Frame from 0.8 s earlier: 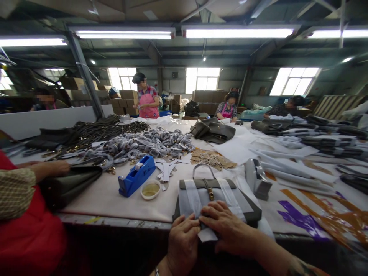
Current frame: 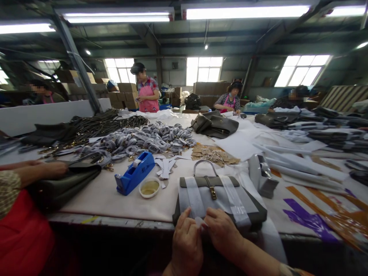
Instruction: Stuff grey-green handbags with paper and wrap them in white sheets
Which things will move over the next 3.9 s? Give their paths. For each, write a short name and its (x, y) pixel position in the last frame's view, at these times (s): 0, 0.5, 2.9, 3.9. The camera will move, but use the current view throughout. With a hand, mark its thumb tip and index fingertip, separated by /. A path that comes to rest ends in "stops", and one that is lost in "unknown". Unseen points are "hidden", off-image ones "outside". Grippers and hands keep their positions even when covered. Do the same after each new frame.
grey-green handbag with white wrapping: (219, 200) (218, 200) (217, 202) (204, 202)
long white wrapping strip: (195, 201) (195, 197) (196, 194) (185, 200)
left hand: (195, 228)/(202, 235) (195, 221)/(199, 229) (203, 227)/(202, 215) (203, 225)/(200, 215)
right hand: (206, 221)/(206, 231) (205, 215)/(205, 220) (271, 193)/(274, 199) (196, 204)/(193, 197)

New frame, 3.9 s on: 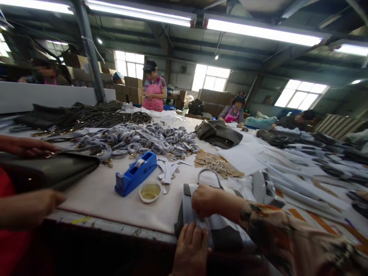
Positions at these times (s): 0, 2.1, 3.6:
grey-green handbag with white wrapping: (212, 217) (226, 215) (219, 218)
long white wrapping strip: (191, 211) (199, 207) (202, 208)
left hand: (210, 243)/(207, 231) (206, 245)/(208, 231) (226, 255)/(218, 232)
right hand: (202, 217)/(201, 209) (219, 245)/(201, 221) (238, 224)/(233, 207)

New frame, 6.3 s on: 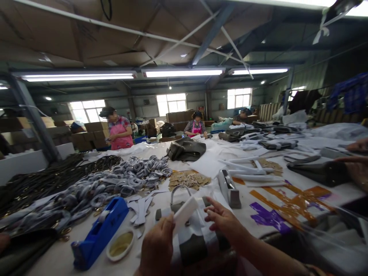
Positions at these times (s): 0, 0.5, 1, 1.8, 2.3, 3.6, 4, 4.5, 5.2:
folded white foam sheet: (184, 214) (185, 221) (190, 218) (198, 216) (189, 221) (181, 220) (181, 224) (191, 220) (191, 218)
left hand: (168, 224)/(173, 212) (179, 216)/(179, 219) (185, 213)/(188, 213) (190, 208)/(193, 211) (167, 220)/(167, 217) (171, 229)/(173, 229) (169, 232)/(172, 231) (163, 229)/(166, 233) (168, 228)/(170, 228)
right hand: (205, 211)/(203, 201) (201, 208)/(203, 205) (203, 209)/(203, 205) (214, 209)/(214, 206) (212, 210)/(210, 207) (174, 211)/(178, 214) (178, 219)/(176, 217) (177, 223)/(174, 220) (172, 219)/(170, 219)

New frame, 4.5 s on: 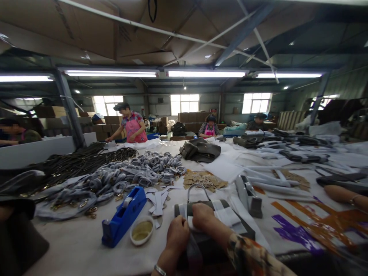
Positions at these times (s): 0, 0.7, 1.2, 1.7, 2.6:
folded white foam sheet: (212, 219) (212, 217) (202, 222) (206, 220) (206, 220)
left hand: (184, 222)/(187, 227) (189, 222)/(190, 223) (174, 229)/(176, 231) (181, 227)/(181, 224) (182, 226)/(179, 229)
right hand: (197, 220)/(194, 216) (193, 215)/(189, 214) (223, 208)/(218, 207) (231, 209)/(227, 209) (231, 209)/(227, 210)

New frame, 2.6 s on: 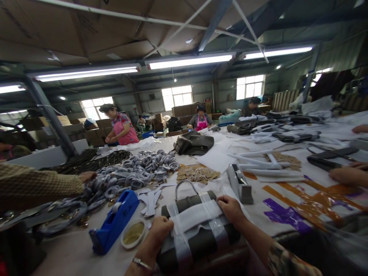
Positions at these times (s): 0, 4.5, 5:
grey-green handbag with gold clasp: (197, 144) (173, 139) (172, 156)
right hand: (220, 201)/(216, 202) (188, 145)/(187, 149) (187, 148)/(188, 150)

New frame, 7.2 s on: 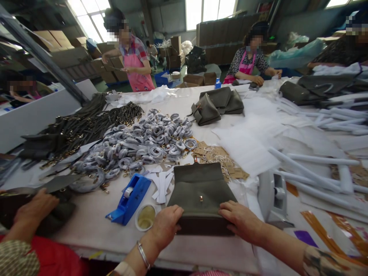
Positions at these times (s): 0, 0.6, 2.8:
left hand: (177, 226)/(183, 215) (170, 229)/(185, 220) (209, 220)/(215, 215)
right hand: (231, 226)/(221, 218) (234, 227)/(217, 223) (239, 215)/(228, 210)

